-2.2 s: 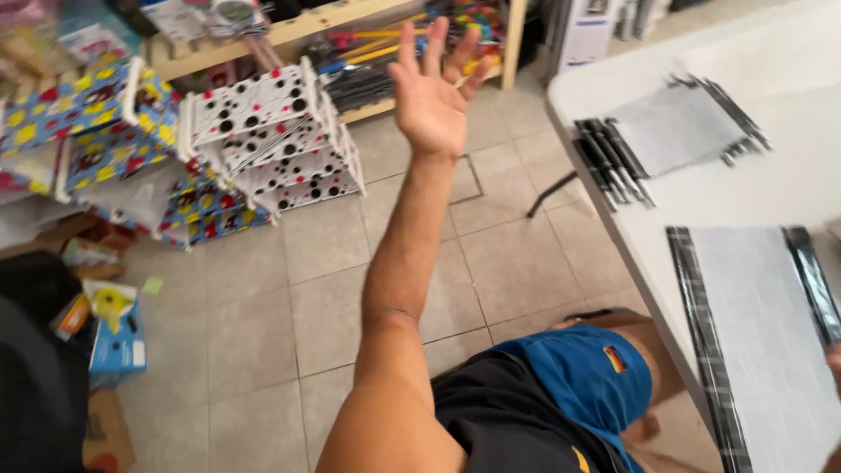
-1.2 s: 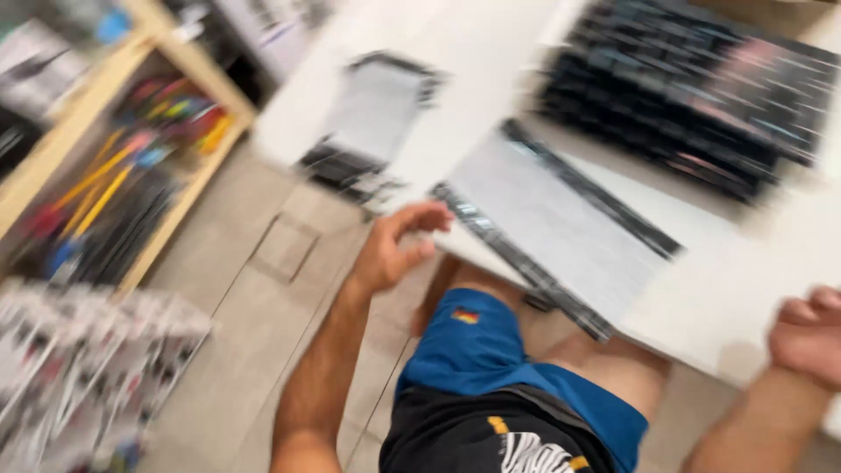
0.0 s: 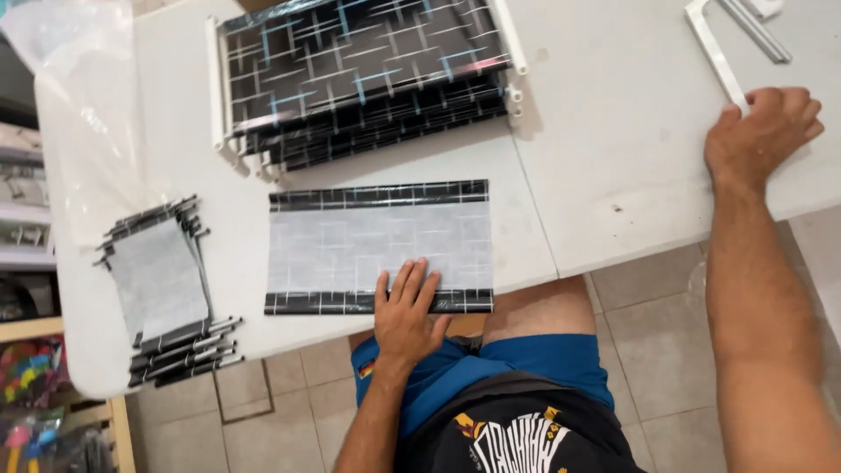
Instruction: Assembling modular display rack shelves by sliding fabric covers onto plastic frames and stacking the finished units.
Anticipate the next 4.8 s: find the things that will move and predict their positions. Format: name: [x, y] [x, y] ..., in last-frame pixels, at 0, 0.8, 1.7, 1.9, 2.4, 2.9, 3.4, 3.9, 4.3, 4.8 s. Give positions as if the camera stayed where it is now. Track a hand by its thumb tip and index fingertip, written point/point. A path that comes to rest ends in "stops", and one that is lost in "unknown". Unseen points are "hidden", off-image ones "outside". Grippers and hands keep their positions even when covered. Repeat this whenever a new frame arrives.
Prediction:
black grid-patterned fabric shelf cover: [378, 247] [378, 247] [378, 247] [378, 247] [376, 235] [365, 239] [353, 242] [369, 240] [406, 233] [372, 230]
silver metal rod: [752, 29] [752, 29] [679, 26] [634, 76] [588, 193] [572, 274] [583, 276] [577, 287] [518, 290] [483, 256]
silver metal rod: [762, 29] [762, 29] [705, 16] [655, 69] [602, 172] [576, 260] [584, 269] [575, 269] [453, 277] [492, 230]
left hand: [450, 315]/[438, 274] [440, 313]/[432, 275] [444, 312]/[432, 274] [443, 315]/[437, 285] [436, 263]/[442, 254] [421, 267]/[427, 262] [427, 273]/[426, 268] [467, 294]/[459, 291] [506, 285]/[508, 281] [457, 260]/[458, 256]
right hand: [733, 105]/[748, 99] [736, 49]/[783, 20] [702, 103]/[698, 101] [650, 123]/[640, 134] [659, 238]/[660, 233] [662, 283]/[664, 281] [688, 280]/[689, 271] [677, 280]/[675, 275] [560, 284]/[561, 275] [603, 244]/[603, 239]

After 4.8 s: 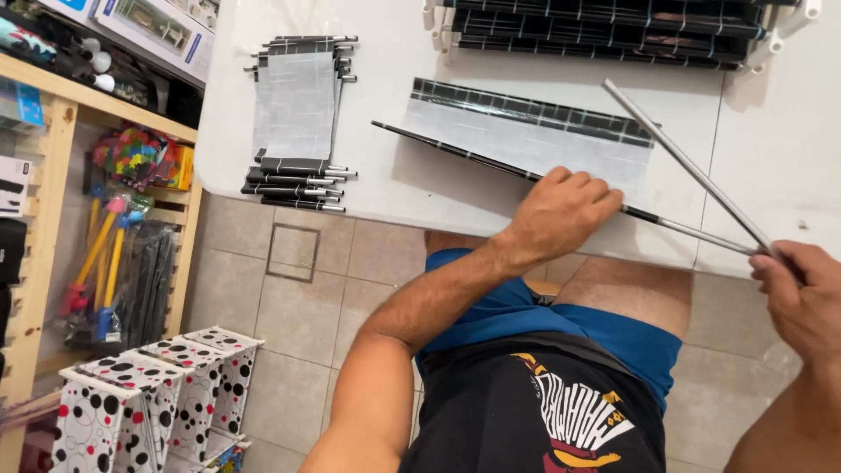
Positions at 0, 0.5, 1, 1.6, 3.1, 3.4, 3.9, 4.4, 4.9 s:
black grid-patterned fabric shelf cover: [526, 138] [533, 146] [551, 180] [511, 164] [508, 162] [505, 159] [513, 155] [506, 142] [537, 132]
silver metal rod: [631, 210] [536, 169] [531, 94] stops
silver metal rod: [696, 175] [673, 127] [802, 162] [669, 166] [811, 293] [818, 251] [765, 233] [645, 211] [527, 180]
left hand: [609, 201]/[610, 198] [636, 204]/[638, 205] [664, 81]/[682, 59] [605, 209]/[607, 194] [603, 213]/[610, 198] [599, 223]/[617, 208] [620, 223]/[639, 215] [580, 198]/[592, 203] [626, 210]/[626, 211]
right hand: [761, 256]/[763, 251] [707, 222]/[708, 217] [646, 253]/[654, 238] [623, 238]/[620, 243] [839, 308]/outside outside [755, 232]/[745, 214] [729, 237]/[741, 215] [663, 209]/[660, 196]

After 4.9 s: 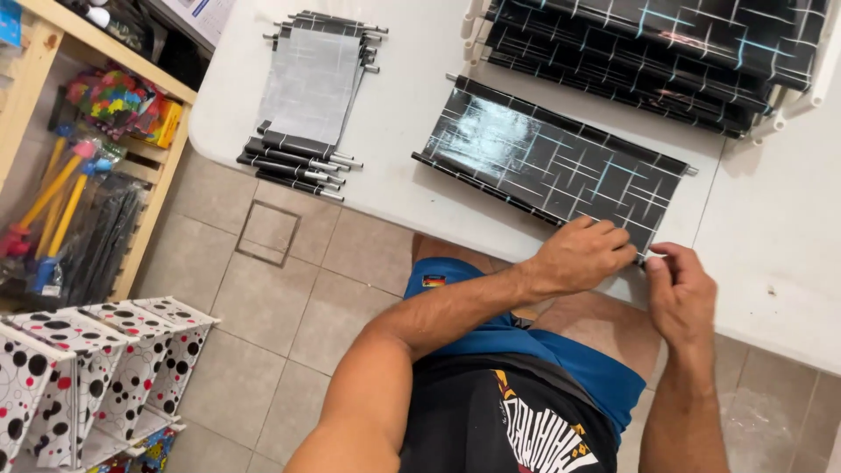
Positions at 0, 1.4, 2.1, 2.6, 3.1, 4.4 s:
black grid-patterned fabric shelf cover: [552, 164] [545, 179] [524, 183] [535, 186] [536, 183] [531, 179]
silver metal rod: [572, 124] [572, 124] [566, 133] [586, 134] [590, 130] [590, 124]
silver metal rod: [532, 208] [510, 233] [506, 241] stops
white plastic side bracket: hidden [819, 278] [734, 275] [721, 266] [717, 262] [711, 255]
left hand: [622, 254]/[621, 255] [596, 263]/[609, 265] [632, 170]/[641, 159] [659, 168]/[658, 160] [663, 166]/[660, 161] [660, 159]/[654, 175]
right hand: [655, 260]/[654, 246] [765, 331]/[769, 298] [729, 255]/[722, 222] [715, 214]/[714, 180] [708, 209]/[706, 174] [696, 210]/[726, 172]

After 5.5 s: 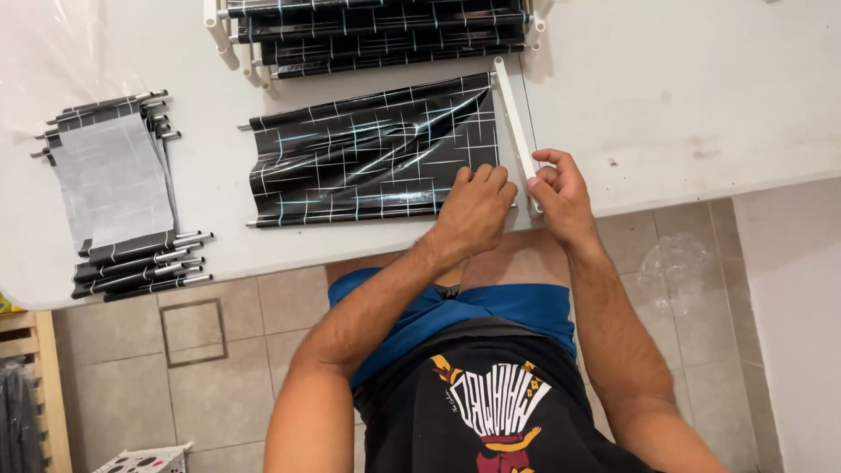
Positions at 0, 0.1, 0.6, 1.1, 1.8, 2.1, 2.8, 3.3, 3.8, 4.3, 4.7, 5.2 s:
black grid-patterned fabric shelf cover: [374, 148] [372, 153] [372, 169] [367, 161] [372, 157] [377, 170] [400, 187] [326, 41] [400, 143] [410, 175] [401, 169] [409, 172]
silver metal rod: [368, 100] [368, 100] [368, 100] [368, 100] [368, 100] [368, 100] [376, 126] [402, 183] [419, 222] [416, 237] [427, 224] [428, 241]
silver metal rod: [381, 215] [378, 219] [386, 232] [381, 227] [381, 229] [385, 239] [413, 259] [190, 85] [362, 43] [377, 121] [385, 115] [412, 105]
white plastic side bracket: [518, 135] [514, 139] [516, 147] [509, 141] [508, 137] [513, 148] [531, 157] [457, 170] [268, 242] [288, 207] [271, 196] [274, 190]
white plastic side bracket: outside outside outside outside outside outside outside outside outside outside outside [634, 129]
left hand: [498, 209]/[502, 201] [499, 202]/[500, 202] [516, 209]/[505, 219] [515, 206]/[509, 203] [503, 208]/[502, 219] [497, 217]/[494, 229] [472, 260]/[468, 242] [356, 183]/[339, 169] [284, 97]/[268, 129] [355, 114]/[339, 120] [432, 107]/[421, 100] [469, 101]/[461, 94]
right hand: [533, 182]/[535, 159] [529, 183]/[530, 162] [530, 181]/[537, 168] [525, 180]/[537, 169] [521, 183]/[538, 174] [525, 191]/[535, 175] [526, 213]/[536, 179] [584, 158]/[622, 124] [688, 72]/[718, 50] outside [739, 21]/[736, 28] [630, 169]/[623, 128]

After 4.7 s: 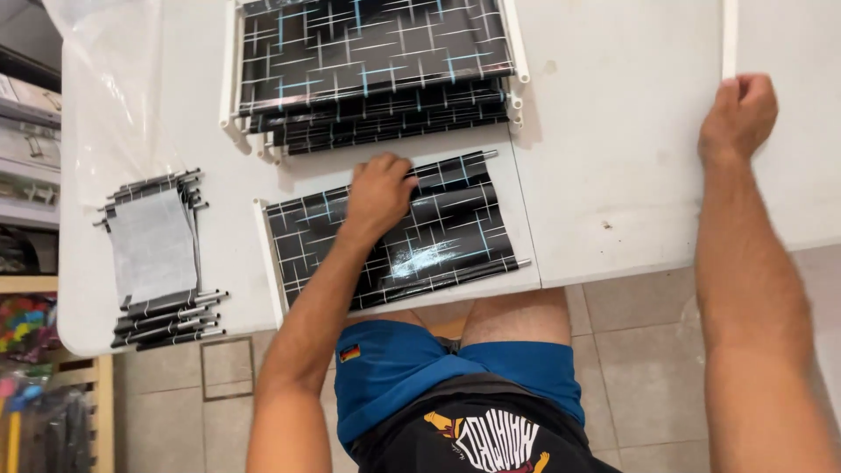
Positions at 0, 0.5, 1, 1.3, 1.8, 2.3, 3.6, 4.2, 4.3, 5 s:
black grid-patterned fabric shelf cover: [392, 234] [397, 239] [395, 246] [392, 246] [397, 246] [395, 259] [374, 310] [365, 311] [368, 312] [407, 230]
silver metal rod: [410, 289] [410, 303] [412, 310] [409, 309] [414, 312] [412, 318] [384, 342] [385, 361] [387, 361] [403, 305]
silver metal rod: [381, 183] [377, 200] [353, 225] [349, 224] [351, 220] [340, 240] [273, 336] [243, 376] [246, 378] [366, 189]
white plastic side bracket: [271, 263] [273, 258] [265, 266] [264, 265] [267, 264] [261, 273] [196, 333] [173, 334] [174, 332] [277, 256]
white plastic side bracket: [729, 46] [606, 201] [568, 227] [566, 229] [557, 232] [559, 238] [580, 266] [592, 253] [595, 256] [527, 214]
left hand: [419, 178]/[411, 170] [447, 175]/[442, 168] [448, 177]/[444, 171] [441, 177]/[438, 173] [442, 175]/[436, 176] [440, 188]/[435, 193] [429, 238]/[433, 223] [425, 242]/[429, 242] [424, 241]/[431, 240] [447, 163]/[438, 159]
right hand: [733, 81]/[732, 87] [610, 238]/[603, 197] [584, 217]/[582, 174] [582, 219]/[583, 171] [562, 216]/[565, 168] [568, 194]/[570, 151] [589, 226]/[599, 172] [605, 235]/[627, 183] [607, 236]/[628, 185] [529, 274]/[550, 227]

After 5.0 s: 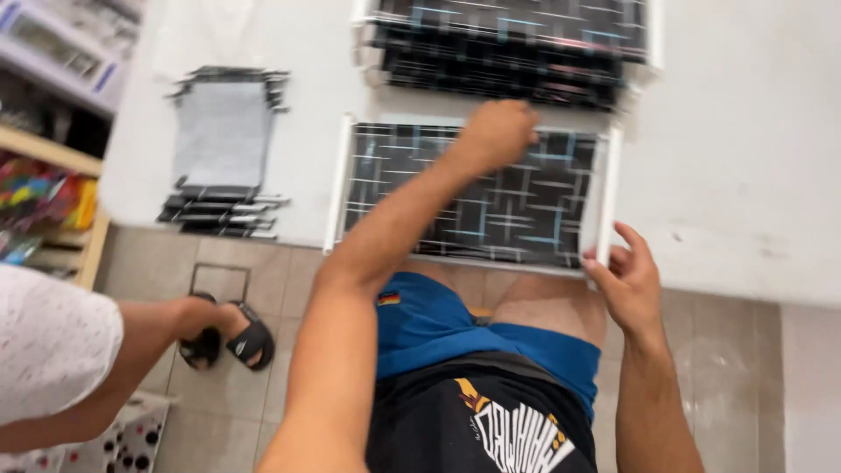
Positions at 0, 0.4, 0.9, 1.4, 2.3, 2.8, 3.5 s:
black grid-patterned fabric shelf cover: [473, 194] [490, 174] [464, 166] [442, 174] stops
silver metal rod: [460, 261] [479, 250] [462, 239] [428, 237] stops
silver metal rod: [480, 130] [460, 121] stops
white plastic side bracket: [339, 184] [345, 182] [326, 158] [318, 160] [316, 158] [315, 161] [320, 157]
white plastic side bracket: [606, 204] [609, 202] [597, 202] [598, 198] [592, 195] stops
left hand: [532, 139]/[524, 133] [588, 266]/[600, 256] [582, 261]/[595, 250] [570, 261]/[573, 257] [578, 275]/[572, 251] stops
right hand: [587, 263]/[617, 224] [600, 245]/[624, 223] [592, 236]/[614, 215] [602, 234]/[602, 214] [594, 224]/[593, 205] stops

